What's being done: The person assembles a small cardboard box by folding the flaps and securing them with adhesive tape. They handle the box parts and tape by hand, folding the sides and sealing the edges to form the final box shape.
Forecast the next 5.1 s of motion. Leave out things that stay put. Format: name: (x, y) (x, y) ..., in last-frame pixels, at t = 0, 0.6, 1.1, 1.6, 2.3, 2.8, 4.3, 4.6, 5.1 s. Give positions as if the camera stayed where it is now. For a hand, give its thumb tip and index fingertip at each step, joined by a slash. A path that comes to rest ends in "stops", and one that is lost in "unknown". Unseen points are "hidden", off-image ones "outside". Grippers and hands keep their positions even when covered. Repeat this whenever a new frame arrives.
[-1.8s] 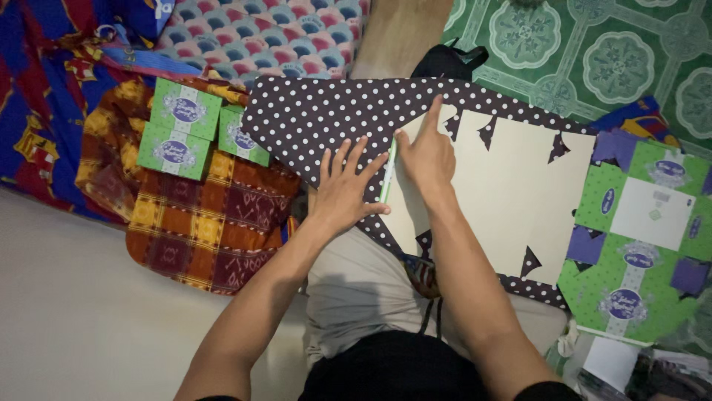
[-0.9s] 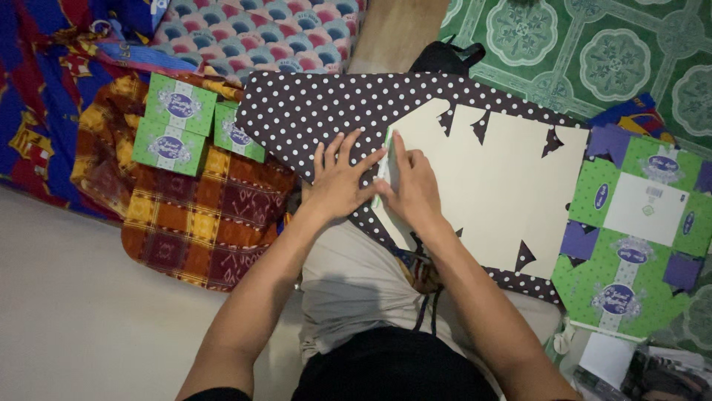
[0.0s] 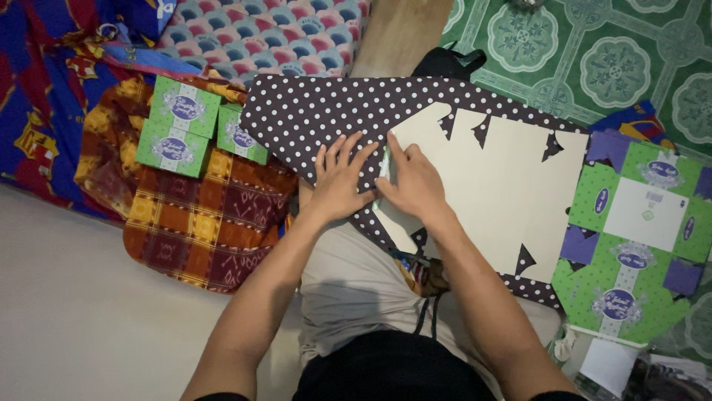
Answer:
flat cardboard box blank, beige inside and green outside: (486, 192) (487, 191) (486, 188) (484, 189) (484, 192) (478, 188) (477, 183) stops
left hand: (376, 196)/(374, 146) (371, 176)/(383, 149) (383, 196)/(384, 153) (382, 201)/(382, 170) (378, 181)/(369, 139) (378, 175)/(375, 145) (418, 169)/(422, 151) (443, 183)/(429, 152) (457, 192)/(439, 157)
right hand: (379, 183)/(391, 133) (394, 195)/(380, 180) (396, 207)/(390, 207) (390, 133)/(407, 152) (373, 193)/(397, 185) (415, 194)/(415, 174) (432, 191)/(443, 170) (435, 197)/(441, 172) (488, 181)/(494, 163)

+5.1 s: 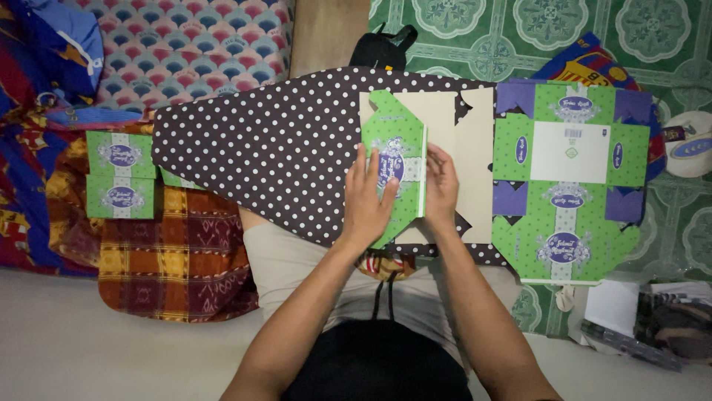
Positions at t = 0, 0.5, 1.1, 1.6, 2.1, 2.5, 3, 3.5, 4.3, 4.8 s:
flat cardboard box blank, beige inside and green outside: (413, 167) (413, 169) (419, 175) (421, 179) (426, 178) (425, 175) (425, 173) (424, 171) (426, 179) (426, 179)
left hand: (395, 181)/(372, 150) (396, 188)/(375, 154) (368, 180)/(370, 157) (370, 187)/(365, 152) (363, 175)/(369, 152) (371, 174)/(368, 148) (376, 175)/(366, 145) (376, 175)/(365, 145) (367, 181)/(361, 159) (367, 179)/(365, 153)
right hand: (426, 162)/(429, 143) (405, 176)/(412, 154) (377, 168)/(370, 141) (378, 172)/(370, 147) (380, 180)/(370, 160) (385, 198)/(376, 181) (390, 217)/(380, 204) (393, 234)/(387, 227) (378, 180)/(370, 152) (387, 203)/(373, 180)

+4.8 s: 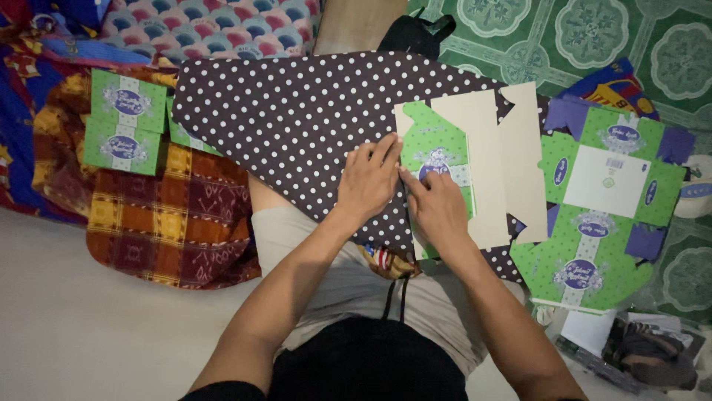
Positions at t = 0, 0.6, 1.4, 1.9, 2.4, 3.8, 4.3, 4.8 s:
flat cardboard box blank, beige inside and green outside: (457, 177) (455, 175) (458, 174) (461, 173) (458, 171) (453, 158) stops
left hand: (397, 168)/(399, 142) (406, 171)/(397, 138) (395, 161)/(397, 147) (409, 168)/(402, 145) (416, 176)/(401, 145) (372, 159)/(357, 124) (344, 193)/(349, 174) (341, 184)/(349, 175)
right hand: (411, 196)/(402, 170) (419, 235)/(410, 216) (404, 171)/(399, 140) (414, 221)/(410, 196) (418, 234)/(419, 225) (377, 183)/(377, 162) (365, 215)/(375, 172) (384, 207)/(380, 180)

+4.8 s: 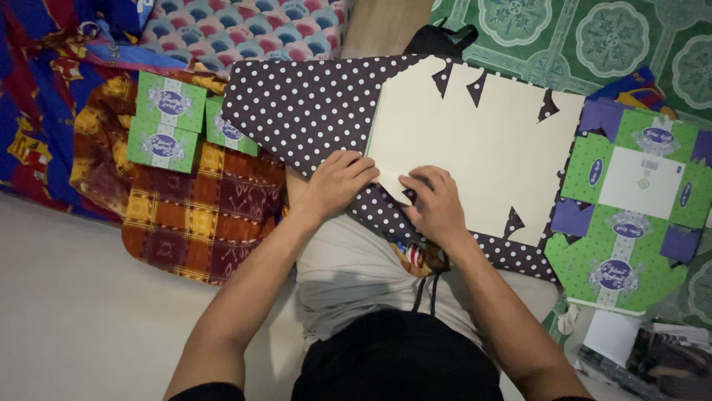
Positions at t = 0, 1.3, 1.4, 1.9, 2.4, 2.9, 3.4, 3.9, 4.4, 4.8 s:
left hand: (366, 182)/(375, 174) (374, 168)/(366, 135) (374, 170)/(366, 136) (371, 168)/(370, 136) (369, 168)/(371, 139) (362, 168)/(364, 134) (364, 170)/(359, 131) (367, 169)/(365, 133) (363, 168)/(366, 132) (360, 166)/(370, 135)
right hand: (406, 207)/(403, 180) (380, 172)/(423, 156) (382, 173)/(422, 156) (404, 178)/(429, 162) (417, 180)/(430, 170) (422, 177)/(429, 167) (377, 171)/(431, 151) (385, 173)/(431, 146) (412, 177)/(431, 153) (418, 178)/(431, 157)

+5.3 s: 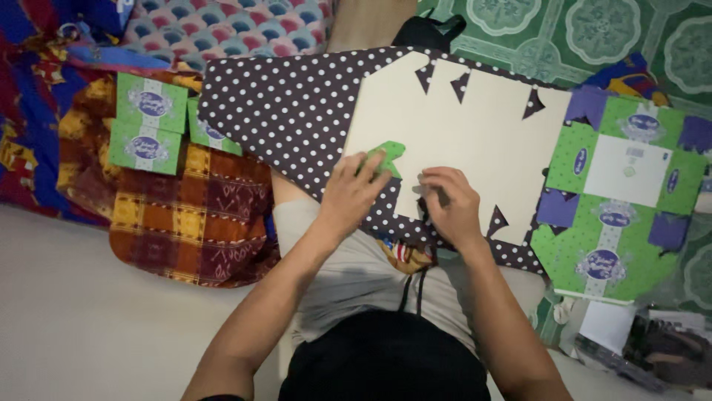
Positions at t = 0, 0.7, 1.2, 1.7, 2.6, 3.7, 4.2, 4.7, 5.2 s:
flat cardboard box blank, beige inside and green outside: (462, 149) (458, 144) (460, 145) (459, 144) (458, 143) (459, 144) (458, 145) (452, 142) (440, 142)
left hand: (374, 186)/(386, 171) (396, 197)/(408, 181) (411, 176)/(406, 159) (409, 175)/(412, 166) (407, 177)/(416, 167) (413, 181)/(416, 164) (420, 187)/(416, 164) (415, 185)/(412, 161) (435, 229)/(442, 189)
right hand: (429, 187)/(426, 179) (424, 199)/(433, 183) (430, 182)/(444, 178) (416, 178)/(444, 170) (430, 183)/(449, 175) (424, 182)/(450, 172) (439, 184)/(450, 175) (447, 220)/(465, 185) (446, 234)/(464, 189)

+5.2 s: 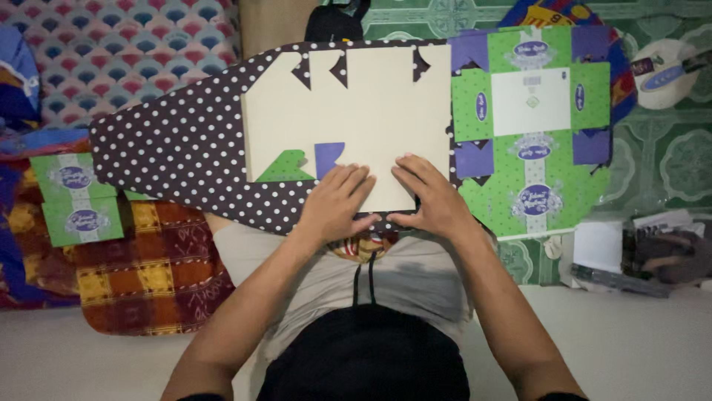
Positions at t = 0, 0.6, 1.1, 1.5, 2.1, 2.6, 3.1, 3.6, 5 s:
flat cardboard box blank, beige inside and green outside: (356, 130) (353, 130) (356, 129) (357, 128) (356, 130) (359, 129) (361, 128) (359, 128) (332, 133)
left hand: (377, 217)/(372, 176) (365, 196)/(363, 173) (366, 171)/(358, 148) (367, 174)/(366, 164) (361, 175)/(365, 161) (358, 175)/(363, 161) (349, 169)/(354, 150) (356, 176)/(361, 160) (357, 187)/(350, 173)
right hand: (392, 218)/(394, 170) (407, 191)/(402, 176) (396, 169)/(423, 142) (376, 174)/(420, 132) (396, 175)/(420, 136) (414, 174)/(422, 148) (370, 177)/(427, 129) (365, 176)/(422, 128) (387, 167)/(393, 141)

